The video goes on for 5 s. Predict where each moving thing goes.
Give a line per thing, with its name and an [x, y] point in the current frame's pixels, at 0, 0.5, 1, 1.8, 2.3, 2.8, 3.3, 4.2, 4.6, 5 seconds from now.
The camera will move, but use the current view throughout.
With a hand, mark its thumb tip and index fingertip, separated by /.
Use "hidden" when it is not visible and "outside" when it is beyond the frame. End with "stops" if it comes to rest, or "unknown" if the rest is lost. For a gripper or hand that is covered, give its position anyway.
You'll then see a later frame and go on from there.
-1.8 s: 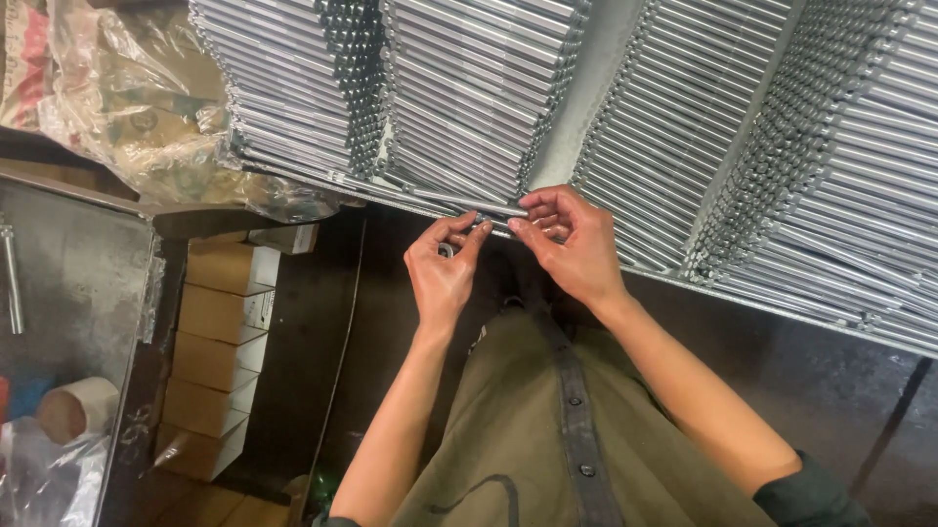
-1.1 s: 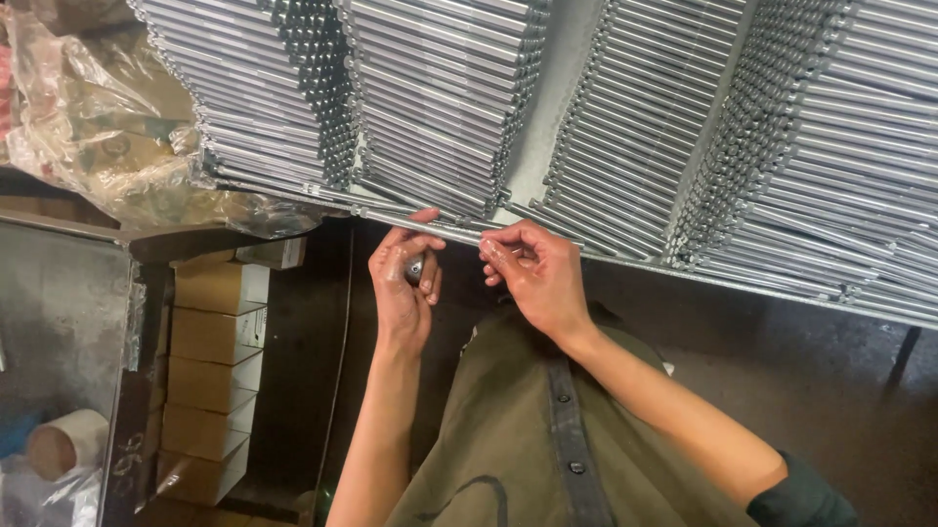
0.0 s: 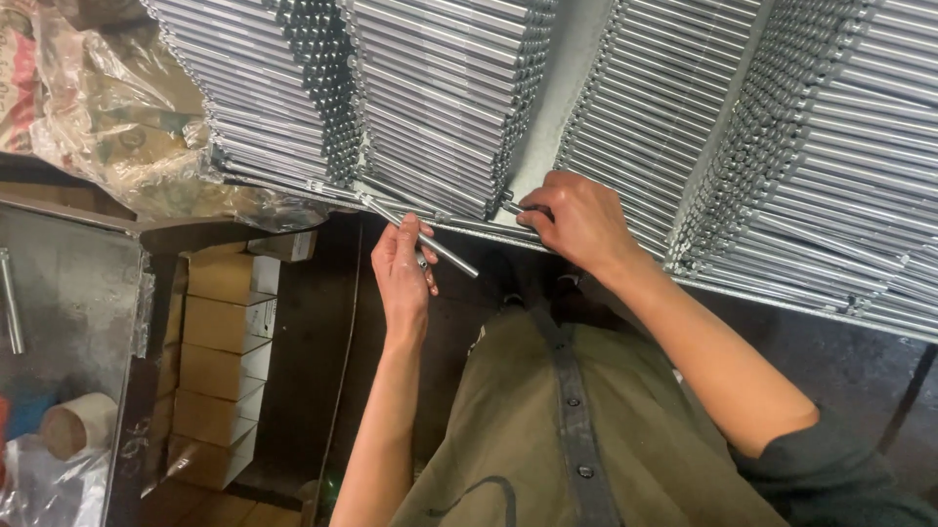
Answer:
shiny steel rod: hidden hidden [594, 232] [564, 232] [558, 224] [552, 219] [641, 227] [555, 222] [552, 212] [552, 199]
left hand: [409, 217]/[431, 235] [417, 222]/[439, 235] [419, 225]/[443, 220] [422, 221]/[446, 236] [427, 214]/[447, 209] [425, 210]/[449, 213] [420, 215]/[440, 242] [426, 212]/[446, 207] stops
right hand: [521, 216]/[525, 213] [516, 210]/[523, 208] [548, 178]/[539, 177] [515, 194]/[520, 190] [506, 190]/[515, 183] [513, 217]/[527, 200] [653, 218]/[645, 177] [568, 226]/[553, 218] [563, 221]/[548, 213] [557, 201]/[544, 193]

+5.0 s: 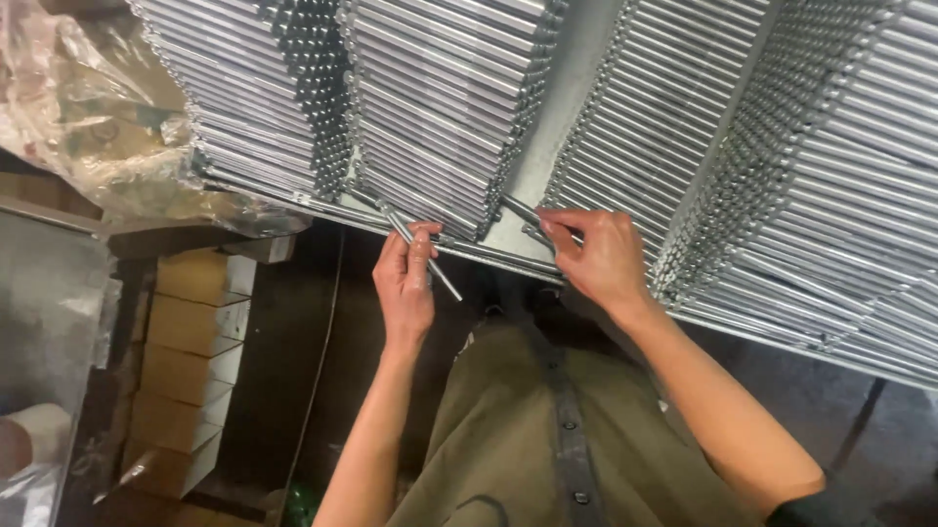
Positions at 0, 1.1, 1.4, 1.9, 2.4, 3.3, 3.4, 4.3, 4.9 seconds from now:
shiny steel rod: [421, 250] [418, 247] [416, 249] [416, 259] [411, 268] [417, 274] [414, 278] [604, 267] [595, 227]
shiny steel rod: [545, 224] [546, 241] [553, 230] [572, 264] [542, 250] hidden hidden hidden hidden
left hand: [421, 232]/[441, 230] [419, 229]/[439, 229] [416, 229]/[437, 232] [412, 237]/[440, 246] [407, 246]/[433, 262] [415, 262]/[437, 282] [417, 261]/[443, 283] [548, 173]/[578, 234] [510, 127]/[560, 192]
right hand: [550, 226]/[538, 217] [552, 249]/[538, 234] [559, 242]/[545, 222] [539, 239]/[546, 209] [517, 241]/[523, 235] [627, 236]/[627, 227] [580, 264]/[576, 254] [628, 292]/[610, 265] [627, 247]/[595, 226]

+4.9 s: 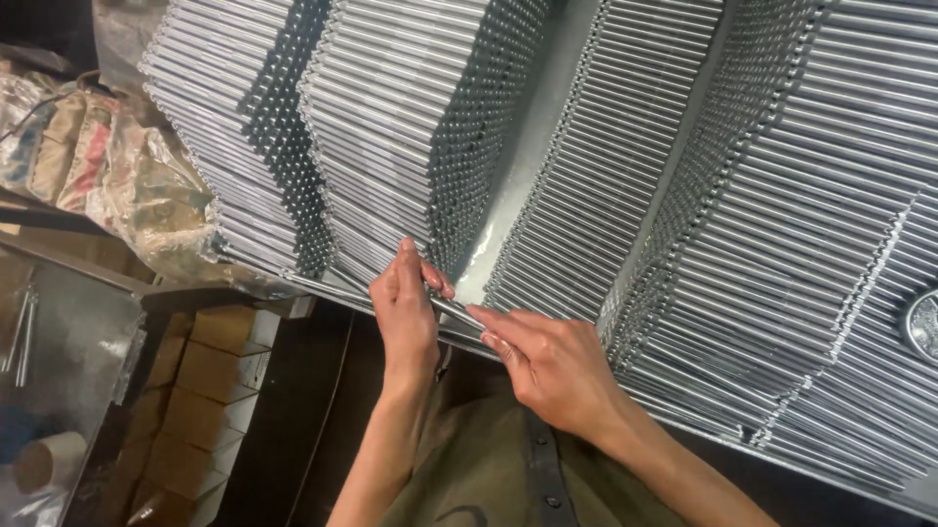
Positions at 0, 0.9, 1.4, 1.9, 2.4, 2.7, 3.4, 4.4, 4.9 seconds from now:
small round metal gauge: hidden [484, 242] [589, 227] [614, 208] [516, 273] [495, 280] hidden hidden hidden
bunch of steel rods: hidden hidden [698, 261] [695, 262] [864, 276] [753, 280] [520, 351] [502, 341] [503, 345]
left hand: [406, 237]/[446, 285] [522, 238]/[513, 253] [631, 227]/[639, 194] [671, 212]/[690, 176] [511, 222]/[530, 270] [489, 240]/[509, 276] [414, 263]/[444, 299] [431, 260]/[459, 306] [433, 264]/[457, 306]
right hand: [482, 333]/[466, 314] [711, 213]/[777, 187] [667, 268]/[757, 246] [701, 279]/[709, 233] [809, 253]/[831, 238] [710, 281]/[712, 275] [521, 376]/[530, 363] [482, 361]/[507, 365] [488, 359]/[508, 358]

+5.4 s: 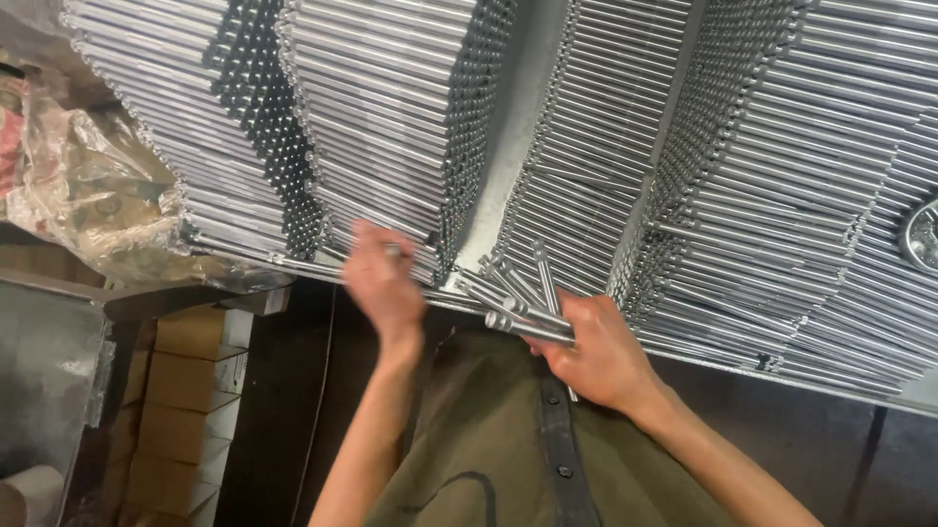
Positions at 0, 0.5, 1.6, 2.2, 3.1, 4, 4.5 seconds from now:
small round metal gauge: [391, 253] hidden hidden hidden hidden hidden [483, 242]
bunch of steel rods: [539, 312] [525, 288] [524, 301] [529, 286] [553, 275] [541, 279] [544, 273]
left hand: [363, 227]/[417, 251] [388, 223]/[435, 250] [453, 220]/[479, 266] [469, 205]/[496, 260] [456, 186]/[488, 233] [481, 200]/[507, 248] [499, 200]/[521, 246]
right hand: [528, 337]/[535, 338] [522, 318]/[524, 314] [511, 325]/[512, 334] [511, 306]/[510, 314] [582, 288]/[547, 237] [526, 290]/[516, 293] [540, 280]/[520, 261]

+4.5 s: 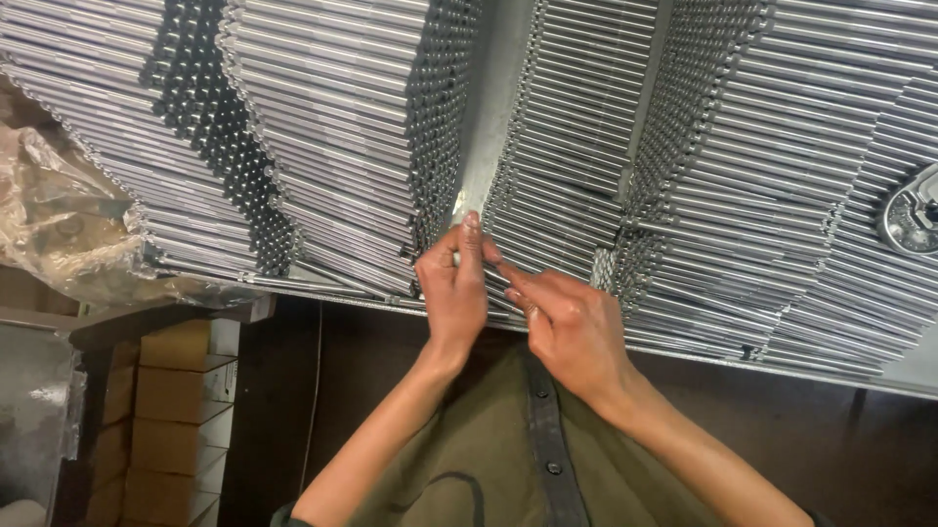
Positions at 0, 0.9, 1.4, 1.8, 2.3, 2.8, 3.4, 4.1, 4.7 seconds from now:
small round metal gauge: [457, 258] [486, 248] [502, 242] [589, 193] [600, 192] [557, 215] [516, 239] hidden hidden
bunch of steel rods: hidden hidden hidden [709, 212] [701, 216] [868, 215] [648, 254] [571, 228] [561, 260]
left hand: [471, 214]/[497, 259] [480, 194]/[507, 246] [541, 227]/[540, 196] [635, 191]/[629, 147] [648, 190]/[649, 159] [535, 166]/[579, 200] [507, 197]/[540, 223] [470, 184]/[499, 192] [466, 190]/[499, 230]
right hand: [518, 292]/[498, 274] [566, 172]/[544, 123] [763, 210]/[869, 192] [669, 226]/[764, 185] [644, 250]/[674, 172] [793, 198]/[821, 181] [601, 281]/[620, 301] [600, 252]/[577, 214] [583, 297]/[573, 253]

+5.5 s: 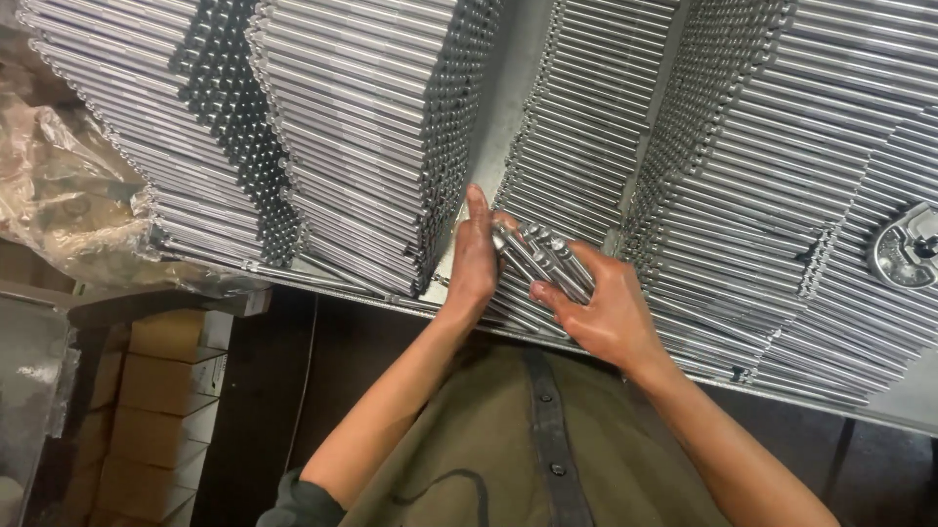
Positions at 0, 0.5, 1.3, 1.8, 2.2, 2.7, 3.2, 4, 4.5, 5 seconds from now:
bunch of steel rods: [554, 266] [550, 266] [550, 236] [545, 239] [549, 258] [543, 271] [555, 243] [590, 271] [548, 257] [531, 270]
left hand: [463, 195]/[517, 243] [476, 189]/[507, 218] [466, 199]/[499, 217] [480, 189]/[495, 208] [461, 194]/[498, 219] [463, 200]/[511, 246] [458, 207]/[490, 221] [493, 192]/[516, 237] [480, 189]/[510, 216] [506, 204]/[522, 243]
right hand: [536, 288]/[539, 263] [572, 291]/[554, 259] [581, 260]/[558, 222] [561, 262]/[538, 224] [532, 272]/[538, 278] [518, 291]/[522, 297] [523, 246]/[526, 238] [561, 296]/[557, 289] [581, 289]/[566, 245] [532, 286]/[524, 287]

